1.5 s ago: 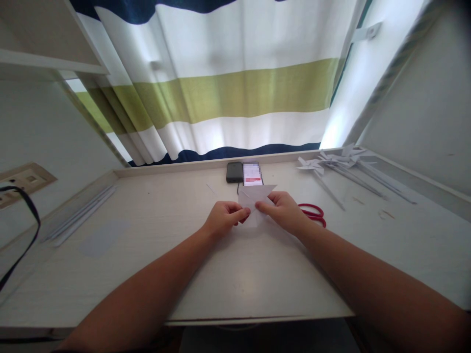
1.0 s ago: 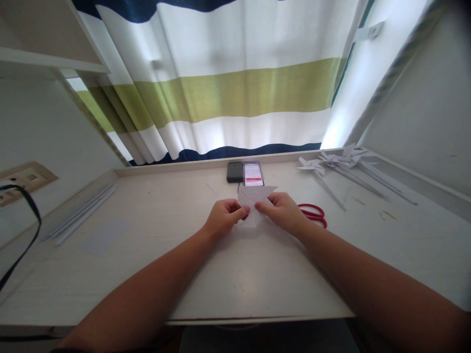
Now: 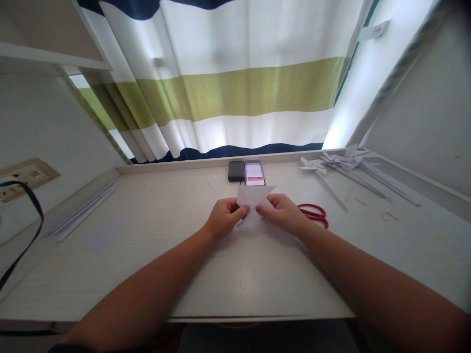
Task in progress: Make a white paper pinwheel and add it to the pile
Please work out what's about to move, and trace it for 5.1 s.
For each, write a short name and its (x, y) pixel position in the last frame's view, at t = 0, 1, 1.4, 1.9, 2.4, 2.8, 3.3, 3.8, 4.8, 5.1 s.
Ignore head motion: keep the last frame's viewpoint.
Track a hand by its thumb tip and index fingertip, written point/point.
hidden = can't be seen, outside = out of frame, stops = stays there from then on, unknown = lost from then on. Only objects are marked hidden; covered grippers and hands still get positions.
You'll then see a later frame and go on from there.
left hand: (251, 208)/(250, 212) (252, 209)/(249, 204) (254, 210)/(249, 200) (253, 210)/(247, 198) (251, 207)/(244, 191) (245, 205)/(244, 189) (242, 204)/(245, 191) (242, 202)/(246, 196) (248, 207)/(247, 207) (250, 210)/(251, 209)

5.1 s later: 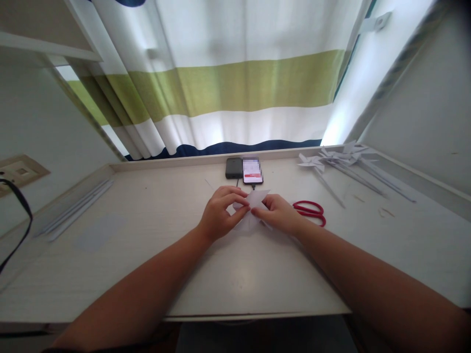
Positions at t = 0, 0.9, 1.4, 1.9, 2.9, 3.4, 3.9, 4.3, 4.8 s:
white folded paper pinwheel head: (250, 210) (248, 213) (254, 224) (248, 197) (252, 202) (254, 205) stops
left hand: (247, 207)/(248, 206) (230, 191)/(234, 186) (244, 202)/(249, 197) (241, 196)/(234, 184) (234, 208)/(249, 202) (248, 214)/(251, 213) (250, 212)/(247, 210) (251, 213)/(249, 207) (249, 208)/(250, 205)
right hand: (253, 210)/(252, 215) (253, 216)/(248, 215) (262, 227)/(261, 228) (262, 185)/(256, 192) (259, 198)/(258, 203) (259, 204)/(260, 209) stops

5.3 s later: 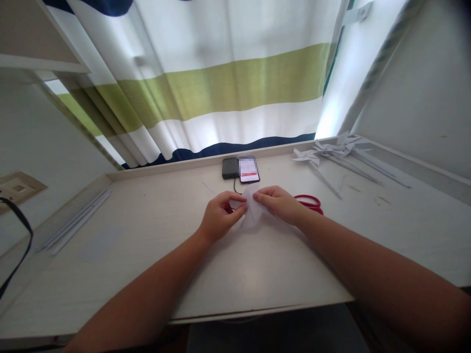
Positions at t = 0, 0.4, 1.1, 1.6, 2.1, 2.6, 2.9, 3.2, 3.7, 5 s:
left hand: (246, 208)/(246, 202) (247, 208)/(246, 202) (244, 203)/(245, 203) (245, 204)/(244, 201) (245, 205)/(243, 204) (247, 206)/(244, 204) (247, 207)/(243, 203) (248, 207)/(240, 201) (246, 202)/(235, 188) (249, 207)/(247, 202)
right hand: (253, 195)/(254, 206) (251, 198)/(252, 206) (251, 203)/(250, 207) (251, 203)/(249, 208) (250, 203)/(249, 208) (249, 205)/(248, 209) (249, 205)/(248, 209) (249, 206)/(248, 209) (252, 200)/(253, 206) (252, 199)/(250, 201)

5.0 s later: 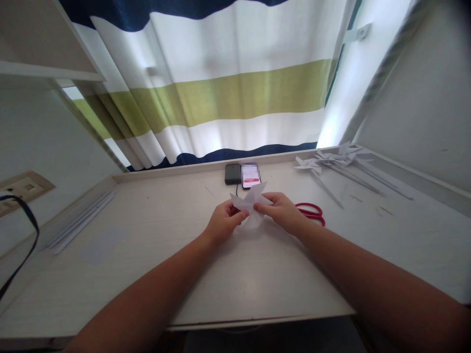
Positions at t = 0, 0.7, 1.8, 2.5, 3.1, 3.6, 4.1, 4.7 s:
left hand: (251, 213)/(250, 209) (244, 204)/(245, 212) (250, 212)/(251, 212) stops
right hand: (255, 206)/(252, 208) (254, 205)/(253, 208) (252, 211)/(250, 213) (252, 210)/(250, 212) (250, 213)/(252, 219) (249, 213)/(251, 218) (252, 208)/(253, 214) (254, 208)/(261, 224)

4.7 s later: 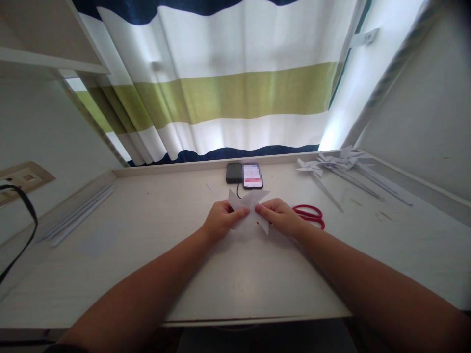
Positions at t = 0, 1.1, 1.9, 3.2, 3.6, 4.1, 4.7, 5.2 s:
left hand: (250, 211)/(249, 213) (248, 211)/(248, 211) (244, 207)/(239, 213) (250, 215)/(242, 218) (248, 216)/(244, 216) (252, 218)/(244, 217) (250, 213)/(246, 214) (248, 208)/(242, 213)
right hand: (255, 208)/(262, 224) (255, 214)/(256, 222) (253, 210)/(250, 209) (255, 207)/(251, 204) (254, 206)/(251, 204) (255, 207)/(250, 205) (255, 206)/(250, 205) (252, 211)/(255, 218)

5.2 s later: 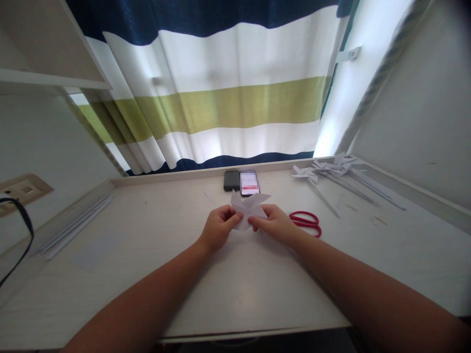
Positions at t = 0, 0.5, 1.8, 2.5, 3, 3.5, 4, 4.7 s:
white folded paper pinwheel head: (248, 211) (245, 213) (244, 207) (245, 208) (248, 210) (247, 213) (249, 215) (246, 224)
left hand: (245, 216)/(239, 221) (244, 214)/(241, 212) (242, 213)/(238, 204) (241, 214)/(229, 193) (241, 218)/(239, 211) (238, 214)/(238, 220) (241, 218)/(238, 204) (242, 218)/(247, 211)
right hand: (249, 219)/(252, 226) (248, 225)/(252, 229) (257, 209)/(258, 207) (256, 208)/(256, 205) (258, 205)/(258, 204) (258, 205)/(259, 205) (258, 205)/(258, 206) (256, 214)/(245, 213)

